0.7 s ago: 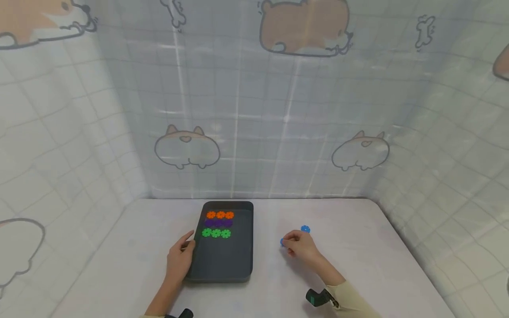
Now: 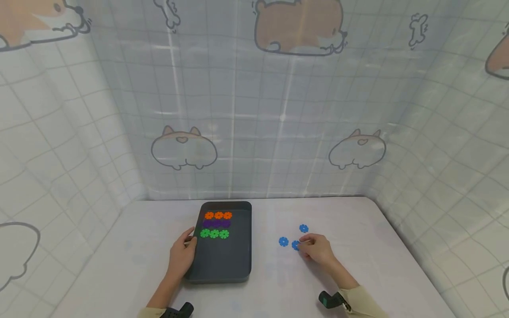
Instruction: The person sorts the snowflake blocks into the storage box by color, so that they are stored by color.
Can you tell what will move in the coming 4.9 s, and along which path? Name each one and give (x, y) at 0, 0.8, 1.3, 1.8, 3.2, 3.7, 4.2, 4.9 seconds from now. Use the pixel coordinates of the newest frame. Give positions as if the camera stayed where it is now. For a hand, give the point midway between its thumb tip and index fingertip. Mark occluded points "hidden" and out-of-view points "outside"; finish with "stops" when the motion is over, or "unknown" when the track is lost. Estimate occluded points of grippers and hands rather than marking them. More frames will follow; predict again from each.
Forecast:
blue snowflake block: (296, 245) (296, 244) (295, 244) (285, 246) (228, 240) (214, 242) (208, 242) (204, 244)
right hand: (293, 247) (291, 248) (291, 247) (279, 244) (220, 238) (206, 239) (200, 240) (196, 242)

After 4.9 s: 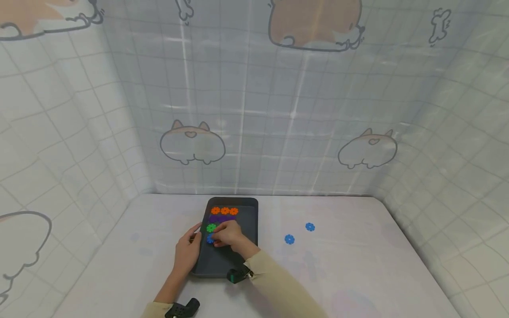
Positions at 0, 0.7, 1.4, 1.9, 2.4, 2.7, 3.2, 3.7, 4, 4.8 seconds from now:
right hand: (203, 237) (201, 239) (201, 239) (201, 240) (201, 240) (201, 240) (200, 240) (214, 229) (239, 226) (288, 239)

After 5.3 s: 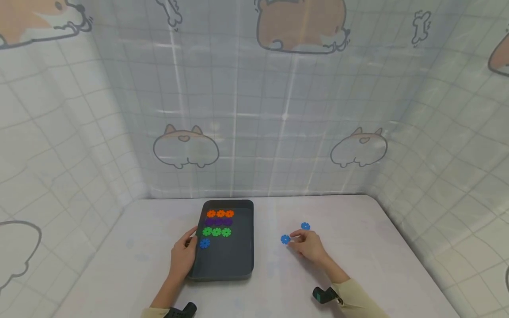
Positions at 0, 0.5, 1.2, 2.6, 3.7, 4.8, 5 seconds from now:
blue snowflake block: (285, 239) (285, 239) (281, 242) (235, 242) (216, 243) stops
right hand: (283, 243) (281, 242) (275, 243) (226, 240) (207, 242) stops

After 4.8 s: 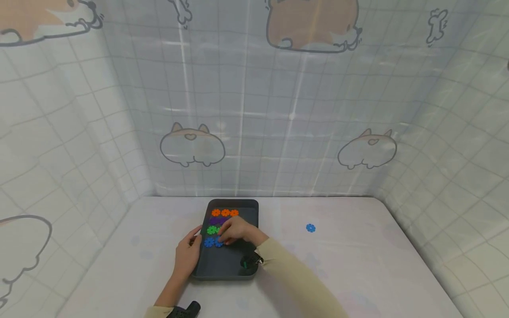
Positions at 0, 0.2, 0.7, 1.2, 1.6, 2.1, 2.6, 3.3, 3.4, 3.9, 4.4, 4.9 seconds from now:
right hand: (210, 241) (210, 242) (210, 243) (211, 243) (211, 243) (211, 240) (229, 219) (280, 210) (285, 211) (306, 217) (310, 224) (305, 227)

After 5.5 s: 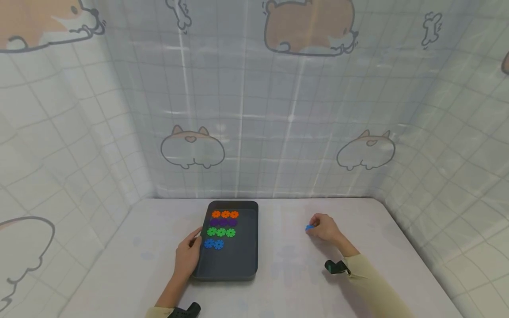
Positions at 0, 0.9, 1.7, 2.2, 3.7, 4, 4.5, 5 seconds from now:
blue snowflake block: (310, 228) (281, 235) (252, 238) (237, 238) (227, 245) stops
right hand: (303, 230) (273, 236) (243, 238) (228, 238) (219, 245) stops

